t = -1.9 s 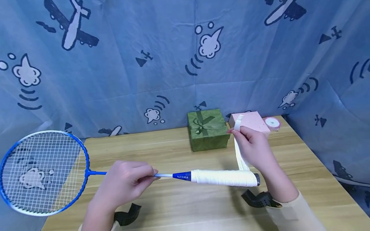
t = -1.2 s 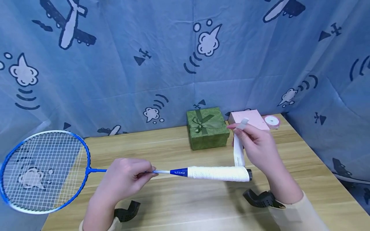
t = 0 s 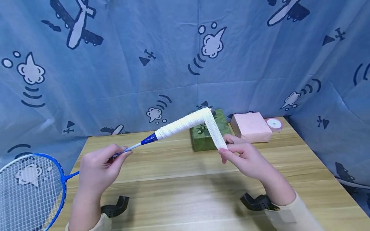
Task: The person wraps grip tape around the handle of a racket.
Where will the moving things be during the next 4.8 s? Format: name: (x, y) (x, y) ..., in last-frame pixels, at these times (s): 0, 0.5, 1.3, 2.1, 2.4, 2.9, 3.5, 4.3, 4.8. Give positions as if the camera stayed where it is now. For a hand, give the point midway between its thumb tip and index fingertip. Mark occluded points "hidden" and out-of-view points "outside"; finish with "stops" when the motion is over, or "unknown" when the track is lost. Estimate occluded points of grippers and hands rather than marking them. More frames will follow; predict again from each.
blue and white badminton racket: (110, 158) (111, 159) (110, 158) (115, 156) (112, 154) (114, 155) (117, 157) (118, 156) (120, 160)
white grip tape: (212, 125) (212, 123) (211, 126) (215, 128) (212, 127) (215, 128) (217, 130) (218, 133) (222, 138)
left hand: (136, 152) (137, 152) (137, 151) (140, 152) (138, 150) (140, 150) (141, 154) (144, 154) (148, 156)
right hand: (227, 156) (222, 149) (222, 155) (223, 142) (223, 145) (225, 145) stops

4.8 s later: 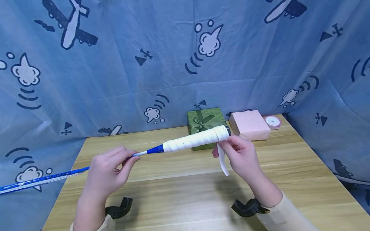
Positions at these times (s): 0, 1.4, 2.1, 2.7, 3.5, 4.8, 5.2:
blue and white badminton racket: (117, 161) (114, 163) (110, 162) (111, 164) (114, 166) (113, 170) (112, 170)
white grip tape: (220, 137) (217, 134) (212, 134) (213, 135) (212, 135) (210, 144) (210, 145)
left hand: (145, 157) (145, 158) (143, 157) (145, 160) (147, 161) (150, 165) (151, 166)

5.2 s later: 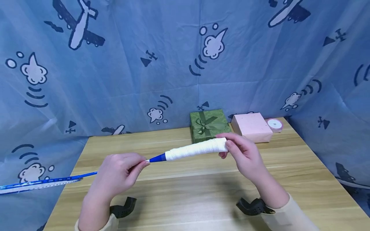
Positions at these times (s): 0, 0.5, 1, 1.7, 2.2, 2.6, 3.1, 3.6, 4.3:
blue and white badminton racket: (117, 168) (120, 169) (127, 171) (145, 173) (158, 172) (165, 176) (166, 177) (167, 179) (168, 182)
white grip tape: (213, 146) (215, 149) (218, 157) (231, 160) (240, 161) (241, 166) (239, 170) (237, 172) (236, 174)
left hand: (155, 165) (158, 167) (167, 170) (156, 175) (151, 175) (152, 179) (154, 180) (156, 181) (157, 185)
right hand: (228, 140) (231, 146) (238, 157) (253, 161) (262, 161) (263, 165) (260, 169) (257, 170) (255, 173)

